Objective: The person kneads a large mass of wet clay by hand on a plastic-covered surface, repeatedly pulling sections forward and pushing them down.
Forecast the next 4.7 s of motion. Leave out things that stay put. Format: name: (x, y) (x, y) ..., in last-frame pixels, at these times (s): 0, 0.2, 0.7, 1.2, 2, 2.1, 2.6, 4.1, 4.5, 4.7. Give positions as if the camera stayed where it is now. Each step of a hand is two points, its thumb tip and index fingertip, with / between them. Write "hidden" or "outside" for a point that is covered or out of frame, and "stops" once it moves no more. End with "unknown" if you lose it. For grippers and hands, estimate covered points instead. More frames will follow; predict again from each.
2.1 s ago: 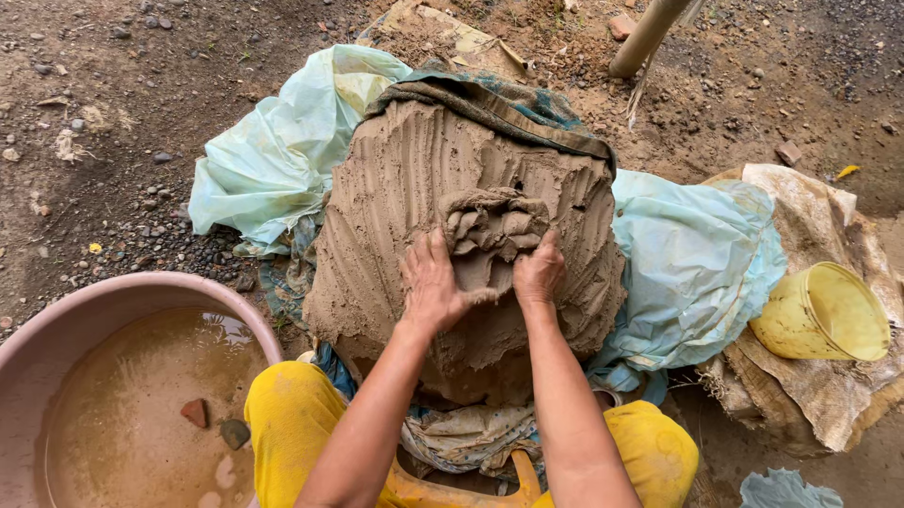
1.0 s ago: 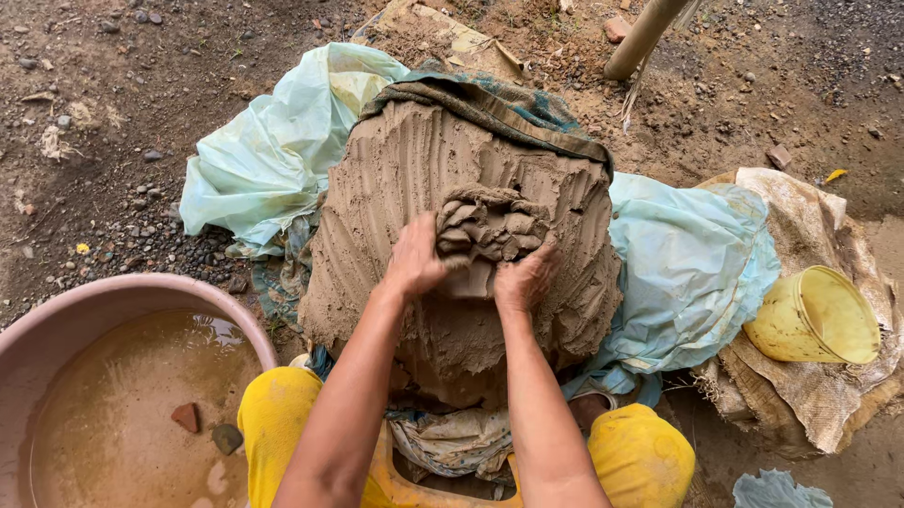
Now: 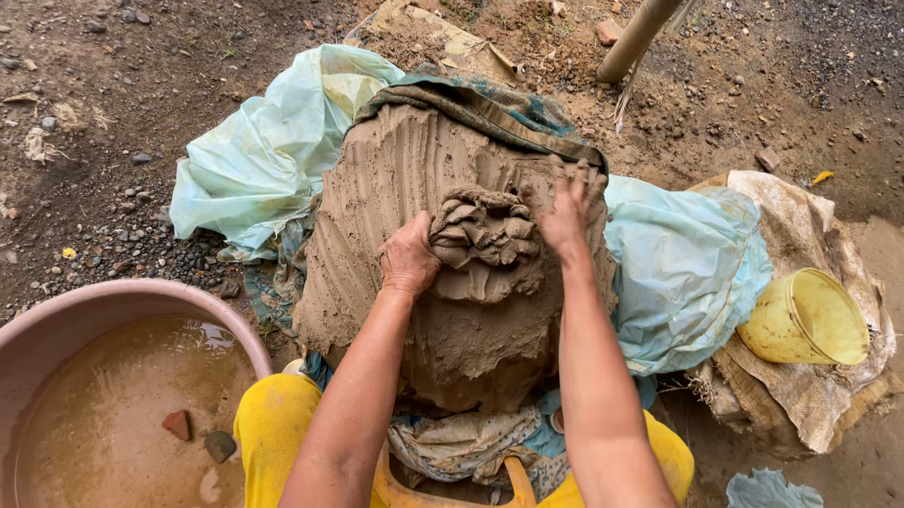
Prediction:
small lump of wet brown clay: (483, 243) (478, 237) (466, 267) (478, 241) (464, 336) (445, 308) (497, 293) (477, 282) (483, 264) (487, 273)
left hand: (423, 232)/(426, 233) (422, 229)/(427, 230) (441, 295)/(428, 256) (444, 233)/(447, 194) (513, 349)/(550, 308) (504, 318)/(563, 284) (502, 281)/(466, 238) (446, 297)/(465, 248) (442, 246)/(451, 244) (472, 301)/(469, 242)
right hand: (538, 192)/(561, 158) (505, 221)/(518, 185) (483, 302)/(493, 275) (488, 255)/(509, 214) (457, 395)/(466, 368) (452, 380)/(458, 354) (511, 301)/(535, 247) (503, 314)/(513, 267) (520, 274)/(520, 238) (492, 306)/(521, 248)

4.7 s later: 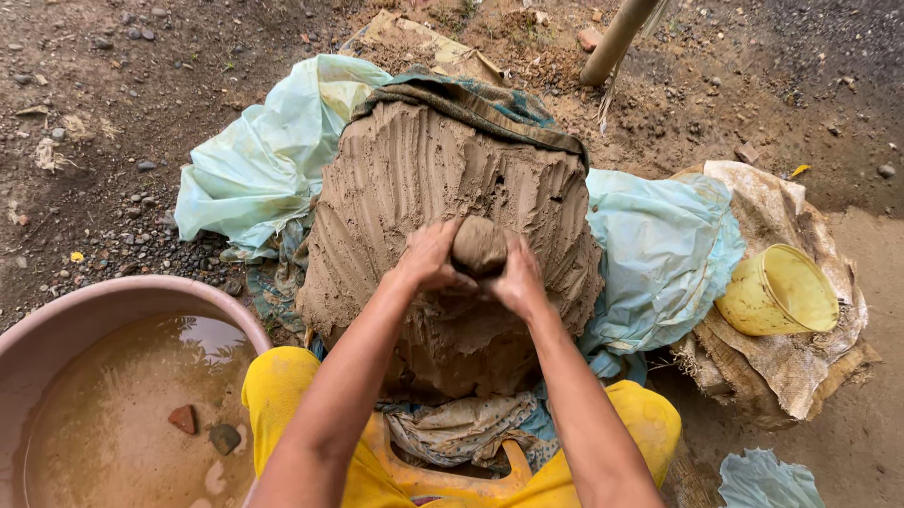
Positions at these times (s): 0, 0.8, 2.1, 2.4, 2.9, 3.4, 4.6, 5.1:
small lump of wet brown clay: (479, 248) (476, 245) (480, 258) (480, 259) (477, 261) (476, 296) (476, 294) (478, 249)
left hand: (466, 276)/(460, 219) (444, 237)/(454, 220) (456, 248)/(465, 230) (455, 248)/(464, 229) (450, 252)/(461, 231) (478, 332)/(460, 250) (469, 324)/(457, 252) (456, 233)/(462, 224)
right hand: (486, 281)/(510, 224) (511, 251)/(505, 227) (489, 272)/(491, 256) (478, 311)/(485, 303) (547, 375)/(537, 367) (476, 339)/(490, 258) (473, 330)/(500, 274) (508, 255)/(508, 222)

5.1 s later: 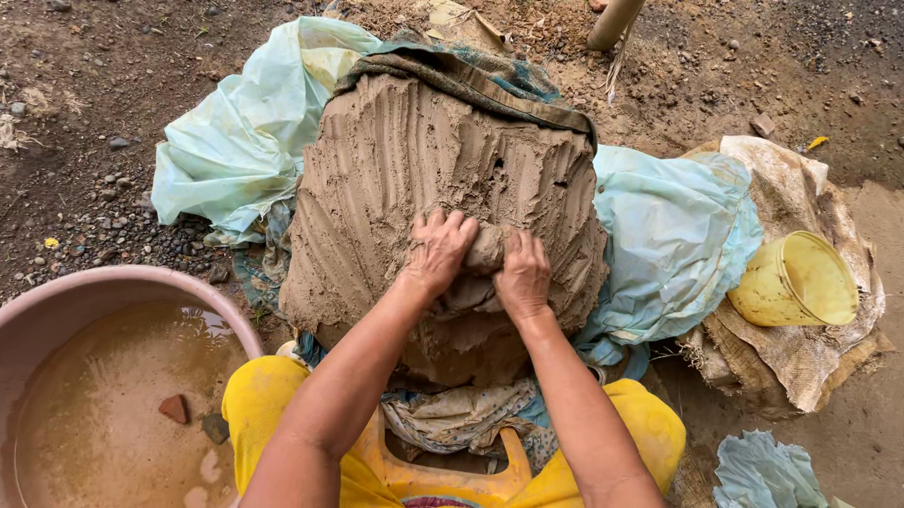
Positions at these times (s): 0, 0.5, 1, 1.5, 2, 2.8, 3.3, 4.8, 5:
small lump of wet brown clay: (482, 257) (484, 269) (470, 283) (492, 250) (464, 303) (486, 267) (497, 267) (471, 271) (462, 290)
left hand: (458, 240)/(464, 230) (485, 295)/(468, 215) (449, 301)/(473, 273) (476, 236)/(487, 213) (459, 317)/(474, 288) (452, 238)/(470, 223) (452, 238)/(470, 225) (478, 316)/(426, 237) (453, 311)/(423, 254)
right hand: (515, 261)/(514, 227) (493, 298)/(513, 252) (490, 294)/(498, 287) (518, 260)/(520, 218) (478, 329)/(490, 302) (498, 307)/(547, 278) (525, 306)/(550, 286) (474, 314)/(501, 243) (470, 329)/(495, 266)

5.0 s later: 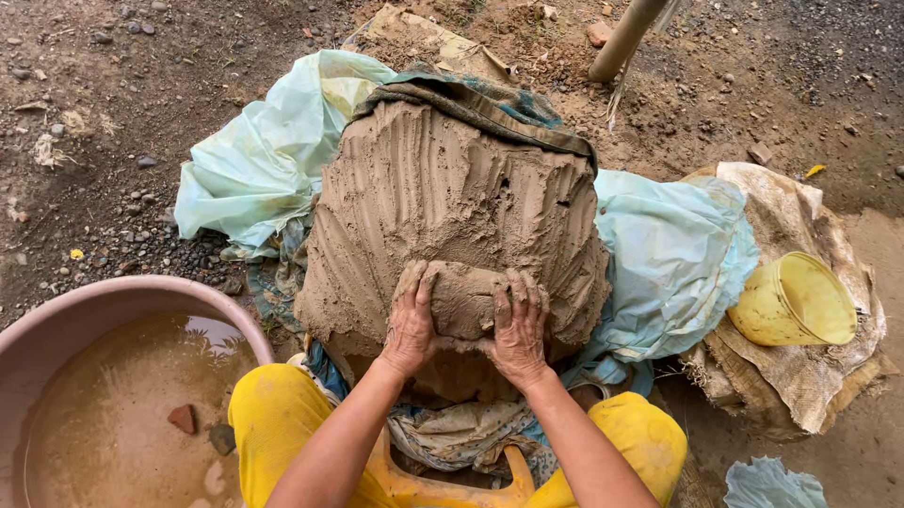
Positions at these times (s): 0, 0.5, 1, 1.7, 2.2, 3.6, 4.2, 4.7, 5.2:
small lump of wet brown clay: (465, 299) (477, 247) (468, 305) (473, 254) (484, 247) (481, 255) (475, 266) (474, 320) (487, 283)
left hand: (456, 319)/(429, 262) (439, 211)/(446, 203) (464, 347)/(428, 262) (428, 230)/(434, 226) (438, 225)/(443, 222) (449, 233)/(448, 228) (446, 249)/(447, 246) (453, 357)/(438, 311) (439, 286)/(454, 265)
right hand: (472, 338)/(497, 276) (528, 239)/(526, 210) (471, 358)/(513, 288) (520, 250)/(520, 229) (466, 295)/(460, 280) (550, 359)/(541, 351) (486, 288)/(499, 251) (486, 349)/(491, 337) (496, 299)/(496, 284)

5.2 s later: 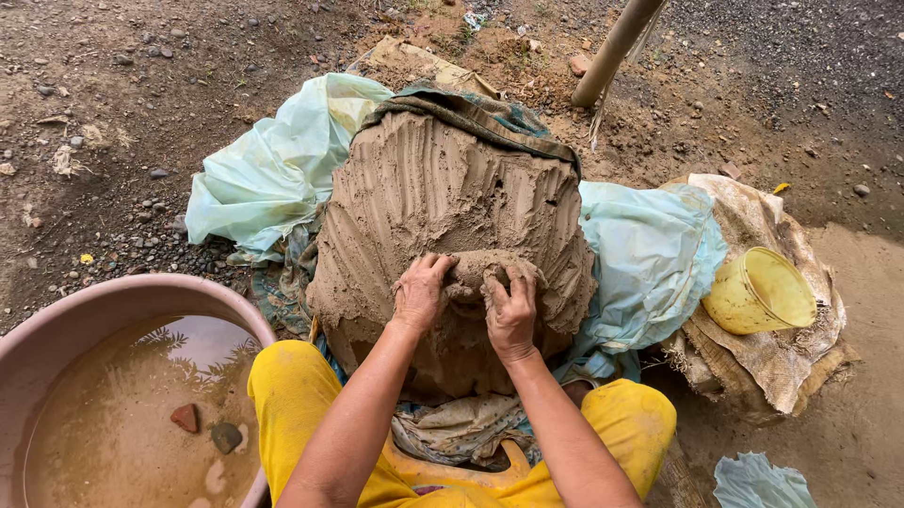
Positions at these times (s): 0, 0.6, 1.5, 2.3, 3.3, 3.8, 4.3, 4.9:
small lump of wet brown clay: (483, 277) (484, 277) (479, 276) (485, 274) (475, 285) (480, 278) (483, 273) (463, 289)
left hand: (438, 281)/(451, 261) (439, 292)/(452, 264) (449, 286)/(449, 259) (422, 296)/(427, 276) (423, 292)/(423, 278) (471, 307)/(451, 259) (464, 308)/(464, 262) (431, 288)/(439, 258)
right hand: (492, 290)/(491, 276) (481, 296)/(483, 281) (482, 297)/(479, 282) (441, 292)/(447, 275) (467, 425)/(461, 421) (514, 299)/(507, 250) (497, 302)/(489, 263) (503, 307)/(489, 262)

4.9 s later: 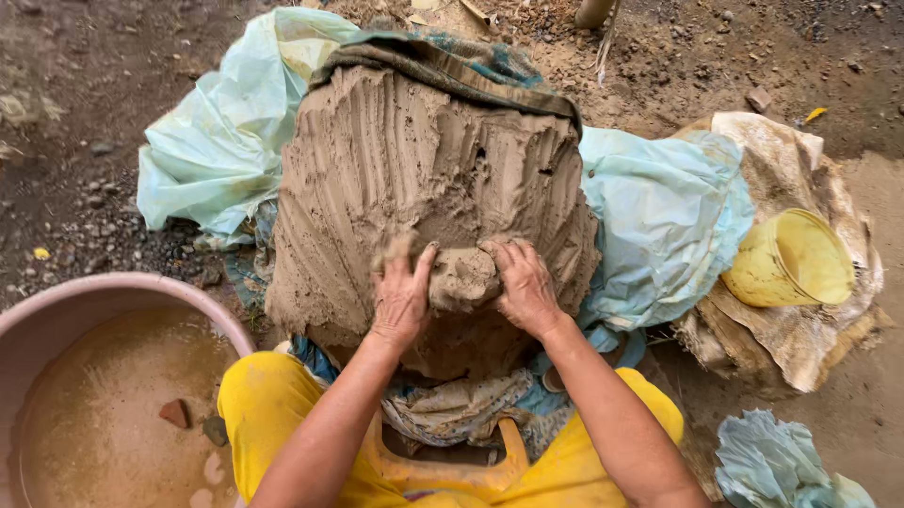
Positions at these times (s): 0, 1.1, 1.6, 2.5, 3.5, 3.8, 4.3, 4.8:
small lump of wet brown clay: (462, 277) (471, 267) (481, 231) (483, 231) (488, 238) stops
left hand: (426, 278)/(432, 245) (438, 273)/(459, 235) (455, 229)/(452, 205) (438, 218)/(448, 207) (445, 213)/(453, 209) (436, 218)/(450, 212) stops
right hand: (508, 292)/(491, 243) (493, 279)/(500, 247) (520, 232)/(518, 200) (459, 271)/(462, 256) (593, 278)/(588, 274) (525, 249)/(526, 241) (577, 229)/(574, 224) (555, 407)/(536, 387)

